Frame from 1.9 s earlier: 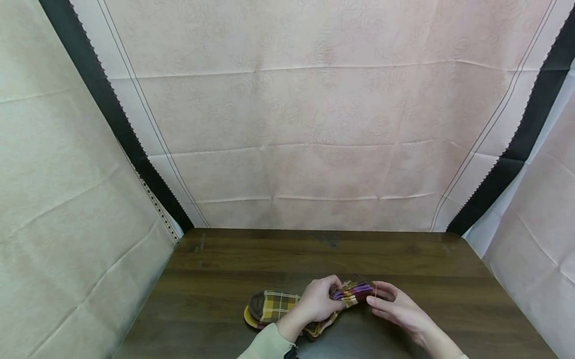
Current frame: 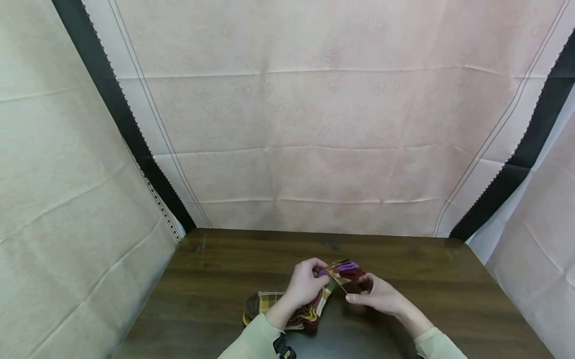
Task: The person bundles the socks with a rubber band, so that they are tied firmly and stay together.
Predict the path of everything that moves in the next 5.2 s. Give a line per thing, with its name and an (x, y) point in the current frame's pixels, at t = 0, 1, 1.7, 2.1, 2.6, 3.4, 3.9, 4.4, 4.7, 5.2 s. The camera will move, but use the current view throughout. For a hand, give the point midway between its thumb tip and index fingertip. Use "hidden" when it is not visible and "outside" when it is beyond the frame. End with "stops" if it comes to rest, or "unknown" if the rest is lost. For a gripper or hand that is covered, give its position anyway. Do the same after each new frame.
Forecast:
thin rubber band: (340, 284) (334, 283) (345, 287) (354, 284) (368, 300) (368, 307) (368, 308) (366, 307) (366, 307) (362, 297)
left hand: (328, 274) (331, 280) (312, 263) (324, 274) (340, 302) (343, 305) (344, 301) (341, 306) stops
right hand: (349, 290) (333, 294) (351, 278) (348, 268) (351, 280) (355, 289) (355, 293) (353, 293) (359, 288) (352, 284)

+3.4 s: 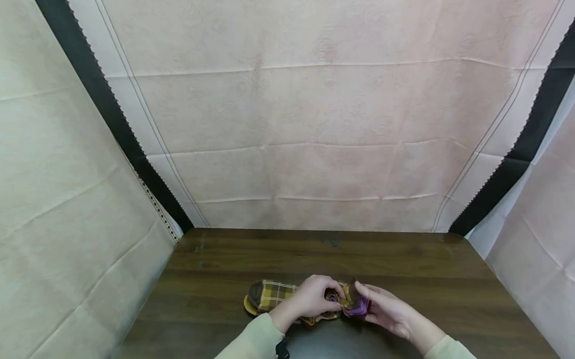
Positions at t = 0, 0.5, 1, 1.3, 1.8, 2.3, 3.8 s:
thin rubber band: (367, 305) (367, 306) (365, 305) (365, 305) (361, 295) (351, 293) (344, 297)
left hand: (342, 303) (343, 300) (340, 305) (339, 305) (340, 306) (338, 306) (326, 306)
right hand: (354, 287) (354, 291) (352, 291) (357, 286) (350, 282) (345, 288) (345, 297)

